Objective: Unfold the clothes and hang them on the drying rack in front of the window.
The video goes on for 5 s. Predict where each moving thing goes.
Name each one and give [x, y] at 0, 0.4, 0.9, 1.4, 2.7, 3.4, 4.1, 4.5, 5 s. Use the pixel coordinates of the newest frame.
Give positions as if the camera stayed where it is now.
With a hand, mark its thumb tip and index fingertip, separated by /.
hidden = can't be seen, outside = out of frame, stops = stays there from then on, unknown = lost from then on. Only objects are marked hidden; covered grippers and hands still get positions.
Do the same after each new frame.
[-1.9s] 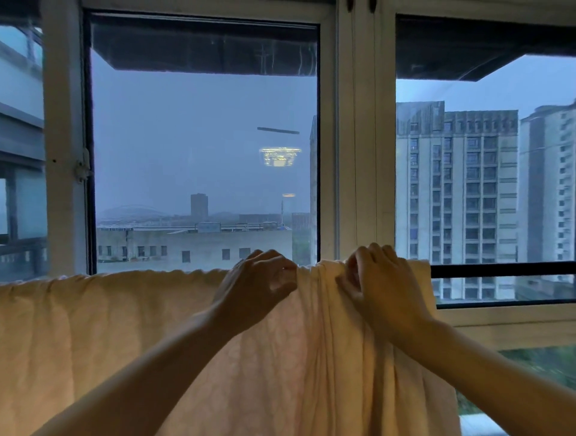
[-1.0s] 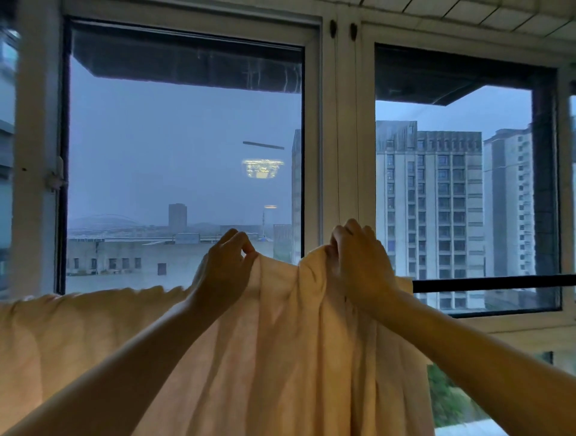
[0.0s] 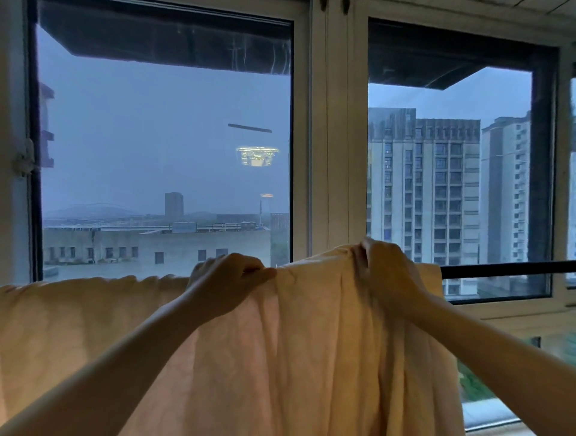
peach bed sheet with navy trim: [256, 360] [286, 352] [320, 361] [325, 361] [341, 371] [335, 345] [345, 339] [408, 352] [438, 365]
left hand: [276, 266]/[261, 280] [264, 243]/[264, 258] [325, 266]/[325, 276] [302, 259]/[315, 257] [338, 271]/[351, 264] [332, 258]/[335, 264] [348, 250]/[351, 259] [431, 264]/[420, 272] [423, 258]/[429, 279]
right hand: [354, 246]/[358, 258] [381, 240]/[382, 250] [375, 256]/[385, 276] [404, 241]/[403, 254] [411, 265]/[398, 262] [421, 247]/[415, 248] [451, 244]/[446, 253] [445, 271]/[431, 251] [476, 246]/[471, 260]

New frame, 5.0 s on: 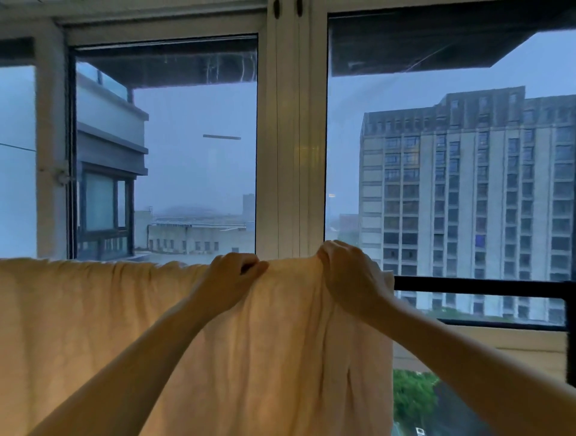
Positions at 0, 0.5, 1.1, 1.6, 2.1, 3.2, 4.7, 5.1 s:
peach bed sheet with navy trim: [229, 360] [263, 351] [263, 346] [288, 330] [307, 352] [313, 345] [205, 319] [213, 327]
left hand: [266, 260]/[261, 280] [296, 266]/[302, 263] [292, 249]/[291, 254] [306, 257]/[319, 255] [359, 268]/[364, 265] [349, 255]/[353, 258] [359, 256]/[340, 258] [358, 274]/[349, 278]
right hand: [331, 251]/[325, 265] [332, 276]/[339, 253] [363, 251]/[363, 262] [372, 263]/[376, 263] [416, 269]/[397, 259] [374, 222]/[376, 235] [362, 272]/[349, 259] [351, 263]/[355, 262]

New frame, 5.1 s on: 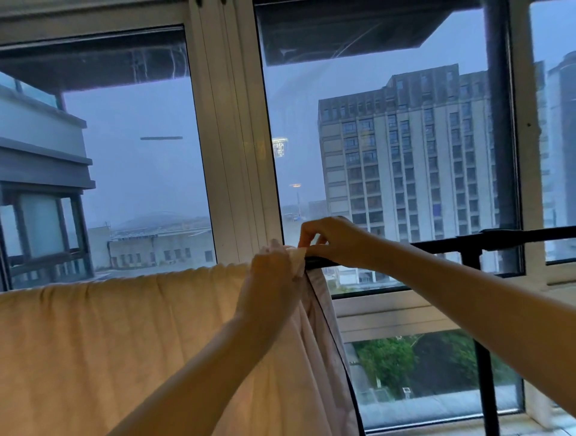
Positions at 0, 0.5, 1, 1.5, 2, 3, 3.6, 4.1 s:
peach bed sheet with navy trim: [157, 337] [205, 357] [215, 338] [214, 337] [209, 338] [318, 337] [283, 349] [293, 363]
left hand: [302, 259]/[294, 264] [252, 251]/[251, 259] [244, 246]/[239, 258] [227, 239]/[239, 252] [233, 239]/[232, 256] [359, 219]/[372, 215] [319, 256]/[322, 257] [295, 237]/[298, 240]
right hand: [296, 249]/[300, 247] [267, 241]/[269, 249] [267, 237]/[269, 251] [257, 253]/[262, 244] [270, 228]/[262, 228] [422, 192]/[403, 202] [341, 252]/[344, 245] [403, 207]/[402, 211]

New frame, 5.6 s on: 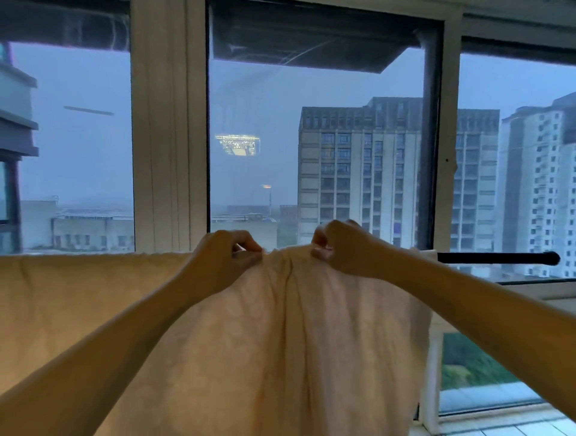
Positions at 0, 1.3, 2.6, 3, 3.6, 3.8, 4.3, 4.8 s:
peach bed sheet with navy trim: [234, 351] [227, 357] [237, 347] [236, 347] [231, 354] [243, 359] [247, 347] [339, 365]
left hand: [260, 251]/[263, 253] [281, 252]/[279, 244] [266, 242]/[266, 246] [243, 233]/[243, 238] [256, 241]/[263, 232] [298, 253]/[298, 250] [248, 239]/[247, 245] [373, 255]/[375, 251]
right hand: [311, 247]/[312, 249] [324, 249]/[321, 251] [324, 256]/[320, 227] [341, 241]/[339, 246] [358, 250]/[352, 244] [358, 250]/[352, 247] [387, 236]/[383, 239] [432, 252]/[410, 250]

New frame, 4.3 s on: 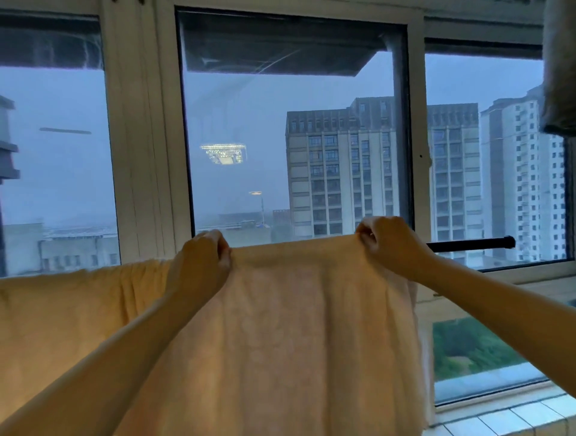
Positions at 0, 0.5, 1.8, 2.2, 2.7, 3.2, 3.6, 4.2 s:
peach bed sheet with navy trim: [229, 351] [317, 360] [322, 318] [406, 314] [444, 306] [509, 367] [511, 366] [444, 294]
left hand: [226, 246]/[225, 252] [344, 252]/[347, 248] [432, 232]/[420, 244] [473, 234]/[458, 239] [495, 249]/[491, 256] [490, 222]/[482, 224] [507, 225]/[492, 229] [468, 235]/[489, 234]
right hand: [359, 233]/[356, 236] [402, 245]/[381, 245] [415, 234]/[409, 240] [456, 223]/[458, 232] [489, 237]/[480, 244] [504, 236]/[486, 227] [488, 240]/[483, 238] [478, 233]/[485, 225]

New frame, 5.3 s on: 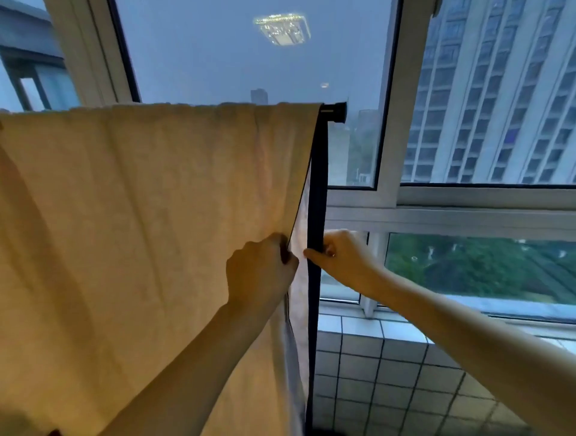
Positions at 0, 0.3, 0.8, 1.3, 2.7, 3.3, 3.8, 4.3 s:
peach bed sheet with navy trim: [157, 252] [169, 254] [182, 264] [176, 262] [172, 259] [178, 262] [173, 260] [107, 254]
left hand: [292, 246]/[285, 257] [291, 286]/[286, 299] [293, 336]/[288, 346] [265, 334]/[245, 329] [188, 328]/[145, 326] [185, 328]/[183, 338] [201, 342]/[197, 355] [188, 242]/[186, 236]
right hand: [305, 249]/[315, 257] [305, 280]/[308, 282] [312, 286]/[315, 296] [307, 299]/[299, 307] [303, 338]/[303, 342] [305, 340]/[308, 349] [318, 342]/[321, 351] [295, 237]/[300, 233]

